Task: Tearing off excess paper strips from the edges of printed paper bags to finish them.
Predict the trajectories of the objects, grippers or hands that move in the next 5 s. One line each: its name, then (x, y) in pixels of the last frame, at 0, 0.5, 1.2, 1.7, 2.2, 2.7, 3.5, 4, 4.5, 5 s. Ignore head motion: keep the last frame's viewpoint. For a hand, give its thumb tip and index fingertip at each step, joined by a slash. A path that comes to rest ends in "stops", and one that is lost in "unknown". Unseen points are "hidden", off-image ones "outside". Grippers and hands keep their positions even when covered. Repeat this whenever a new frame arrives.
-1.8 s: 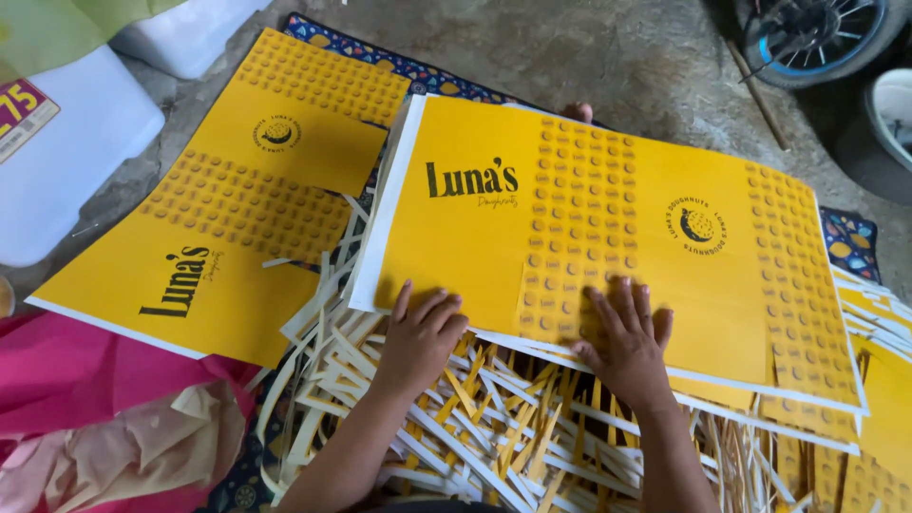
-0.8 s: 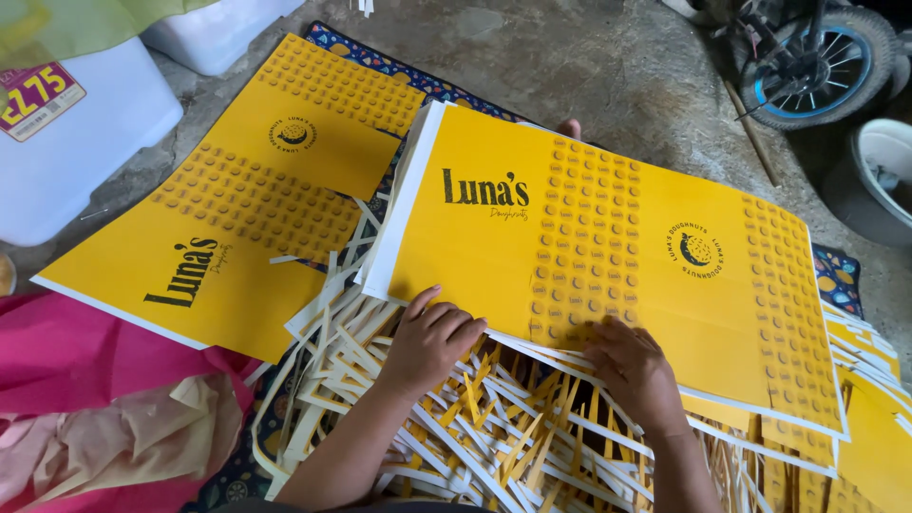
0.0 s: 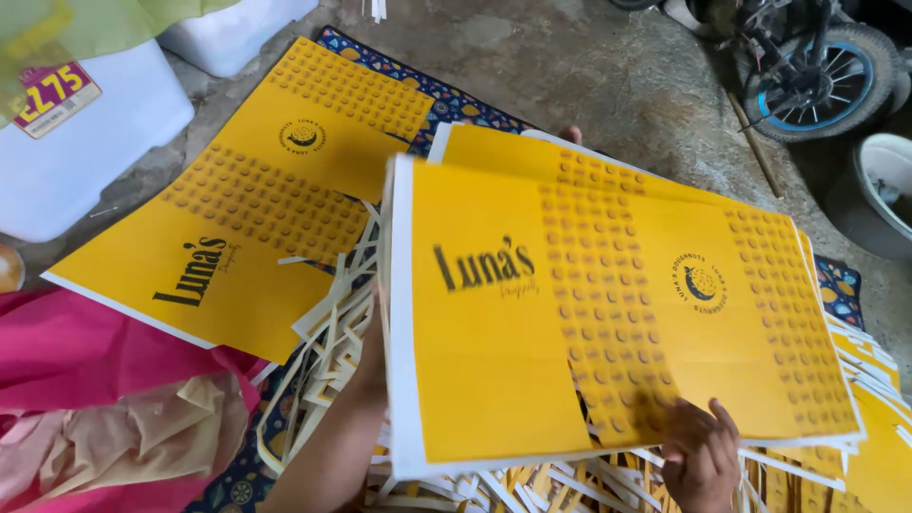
yellow Luna's paper bag sheets: (620, 313) (676, 333) (674, 340) (674, 344) (671, 339) (688, 348) (689, 344) (699, 337) (706, 325) (708, 325)
white paper edge strip: hidden hidden (534, 388) (524, 384) (532, 373) (512, 342) (507, 336) (512, 313) (541, 269) (540, 263)
left hand: (368, 289)/(426, 272) (547, 409)/(529, 420) (499, 331)/(501, 342) (493, 341)/(499, 354) (522, 375)/(503, 348) (510, 378)/(491, 342) (508, 399)/(507, 364) (501, 375)/(477, 332) (508, 380)/(488, 338) (502, 366)/(480, 329)
right hand: (669, 445)/(671, 434) (657, 368)/(653, 340) (590, 323)/(591, 295) (592, 318)/(593, 293) (592, 297)/(594, 275) (592, 288)/(596, 268) (593, 277)/(598, 262) (664, 362)/(671, 329) (658, 333)/(666, 306) (658, 332)/(667, 306)

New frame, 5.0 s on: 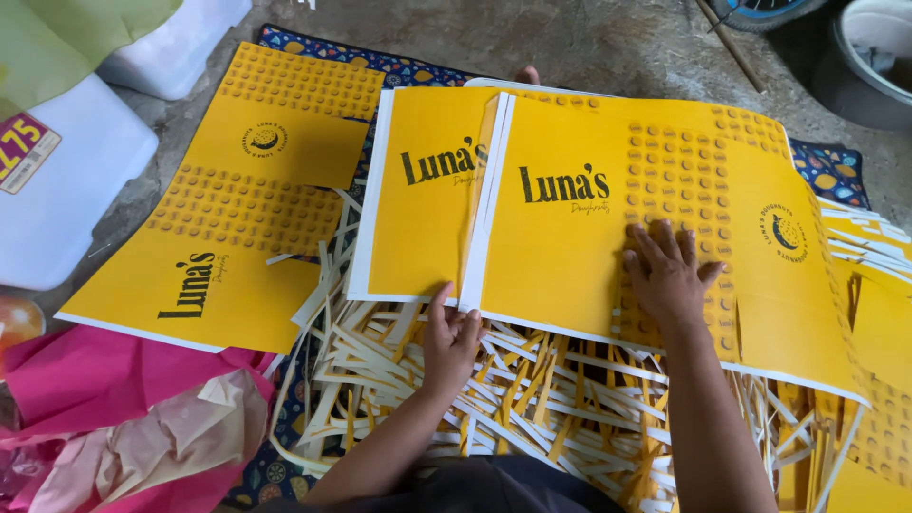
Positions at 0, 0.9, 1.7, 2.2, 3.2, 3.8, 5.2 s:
yellow Luna's paper bag sheets: (670, 235) (650, 248) (677, 263) (653, 268) (629, 306) (609, 303) (569, 282)
white paper edge strip: (480, 207) (420, 250) (437, 235) (437, 235) (437, 235) (437, 235) hidden
left hand: (474, 315)/(450, 285) (432, 352)/(426, 333) (587, 266)/(581, 231) (545, 275)/(545, 234) (614, 309)/(610, 264) (589, 308)/(592, 264) (624, 312)/(628, 268)
right hand: (628, 253)/(634, 226) (573, 382)/(546, 381) (592, 345)/(570, 354) (606, 394)/(572, 389) (612, 435)/(592, 458) (678, 492)/(648, 482) outside

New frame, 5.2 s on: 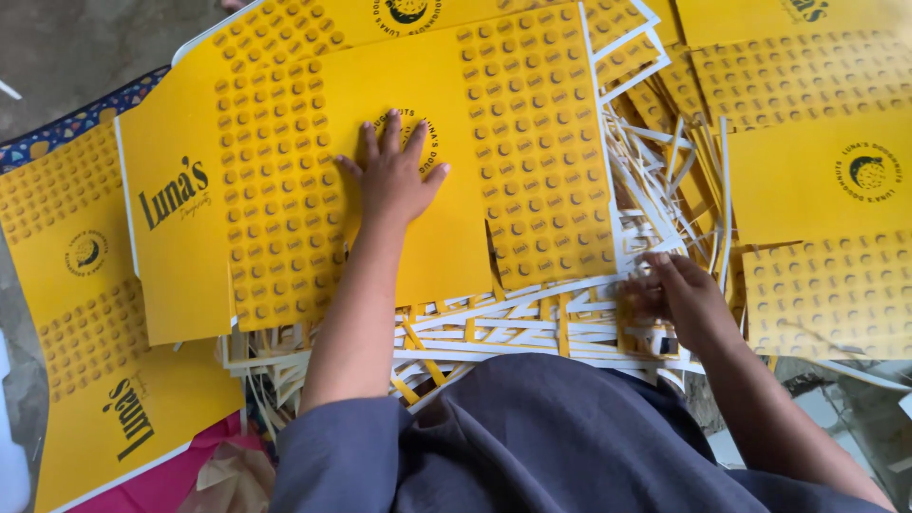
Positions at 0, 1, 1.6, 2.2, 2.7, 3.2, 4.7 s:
left hand: (442, 167)/(422, 125) (436, 168)/(423, 132) (437, 163)/(425, 132) (437, 169)/(426, 136) (438, 169)/(428, 136) stops
right hand: (655, 251)/(645, 260) (631, 285)/(634, 301) (592, 229)/(600, 239) (605, 238)/(622, 253) (589, 183)/(598, 198) (603, 188)/(593, 198) (590, 182)/(604, 169)

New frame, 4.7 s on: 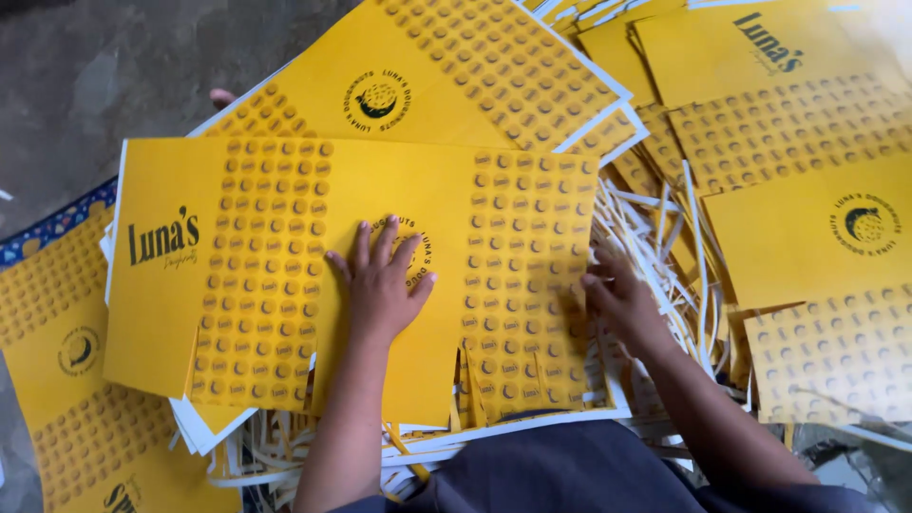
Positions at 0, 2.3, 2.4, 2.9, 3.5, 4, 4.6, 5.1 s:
yellow Luna's paper bag sheets: (392, 86) (309, 213) (310, 209) (334, 188) (365, 168) stops
left hand: (430, 274)/(418, 240) (264, 420)/(219, 411) (256, 416)/(212, 407) (248, 424)/(240, 398) (277, 386)/(236, 377) (264, 386)/(230, 380) (252, 381)/(236, 375) (264, 382)/(237, 372)
right hand: (581, 278)/(596, 256) (560, 186)/(574, 174) (513, 187)/(534, 180) (375, 273)/(346, 244) (406, 233)/(390, 198) stops

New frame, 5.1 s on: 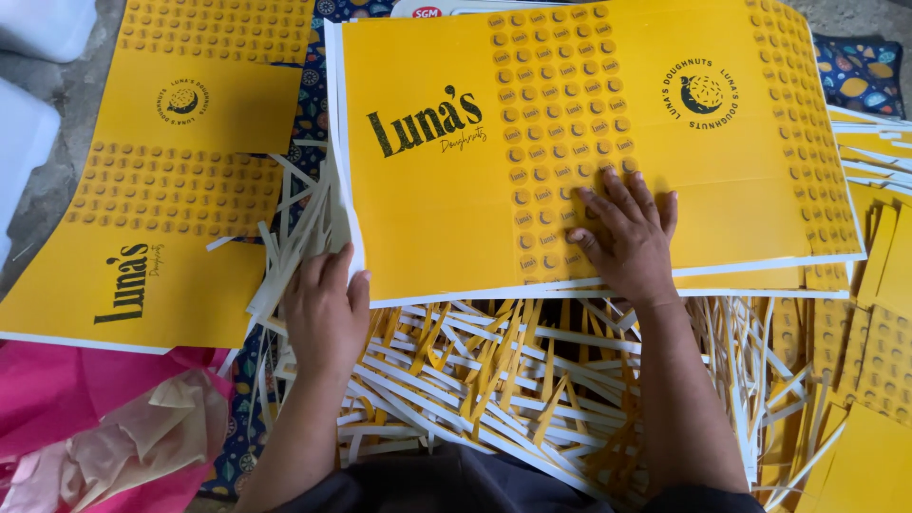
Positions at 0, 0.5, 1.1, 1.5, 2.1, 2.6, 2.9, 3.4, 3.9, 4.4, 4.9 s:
yellow Luna's paper bag sheets: (591, 145) (593, 150) (614, 179) (614, 163) (602, 157) (610, 156) (621, 164) (616, 166) (626, 167) (634, 159) (645, 161)
white paper edge strip: hidden hidden hidden hidden (483, 318) (476, 318) (465, 288) (461, 275) (452, 255) (464, 226) (359, 227)
left hand: (364, 272)/(349, 246) (405, 317)/(385, 268) (467, 340)/(461, 309) (408, 245)/(413, 261) (390, 245)/(391, 272) (388, 261)/(395, 256) (393, 261)/(389, 243) (462, 288)/(428, 251) (466, 299)/(429, 258) (472, 309)/(445, 263) (419, 320)/(383, 275)
right hand: (570, 232)/(584, 192) (590, 236)/(593, 199) (575, 226)/(585, 182) (602, 200)/(596, 190) (601, 198)/(602, 166) (598, 193)/(600, 166) (602, 180)/(608, 155) (599, 178)/(606, 155) (598, 169)/(606, 144) (604, 171)/(614, 144) (601, 173)/(620, 147)

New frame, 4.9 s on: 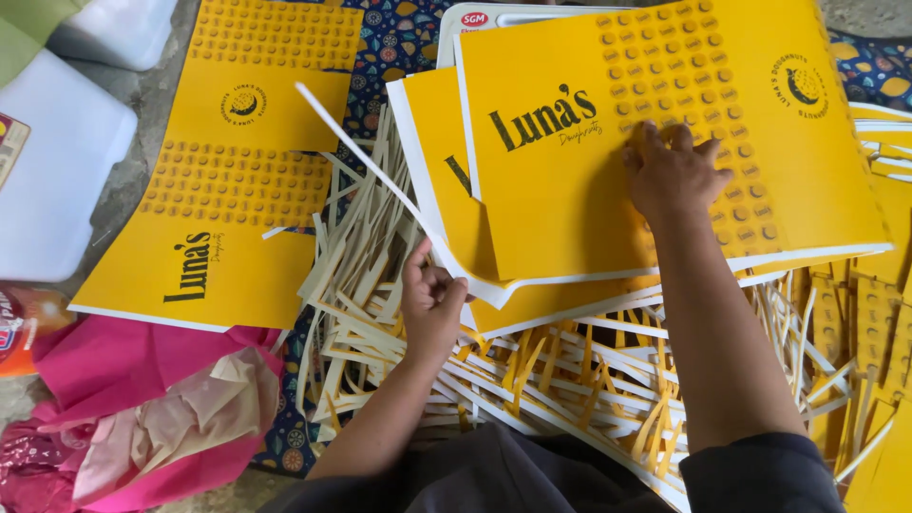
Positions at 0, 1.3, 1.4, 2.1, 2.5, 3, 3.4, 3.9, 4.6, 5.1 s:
yellow Luna's paper bag sheets: (677, 135) (667, 170) (664, 172) (665, 189) (667, 183) (669, 178) (649, 174) (647, 191) (637, 238) (646, 236)
yellow Luna's paper bag sheets: (445, 171) (445, 171) (445, 171) (445, 171) (445, 171) (438, 129) (638, 62) stops
white paper edge strip: (406, 202) (458, 312) (458, 312) (458, 312) hidden hidden hidden hidden hidden hidden
left hand: (462, 285)/(429, 244) (522, 202)/(513, 161) (518, 206)/(511, 164) (504, 218)/(502, 176) (482, 218)/(464, 169) (441, 166)/(415, 111) (507, 172)/(513, 124) (551, 215)/(555, 179) (597, 238)/(593, 192) (588, 236)/(588, 181)
right hand: (633, 153)/(651, 129) (535, 302)/(528, 311) (564, 298)/(541, 297) (602, 301)/(587, 310) (614, 304)/(611, 318) (649, 287)/(642, 293) (598, 280)/(589, 282) (578, 317)/(578, 327) (612, 352)/(587, 370) (632, 384)/(586, 376)

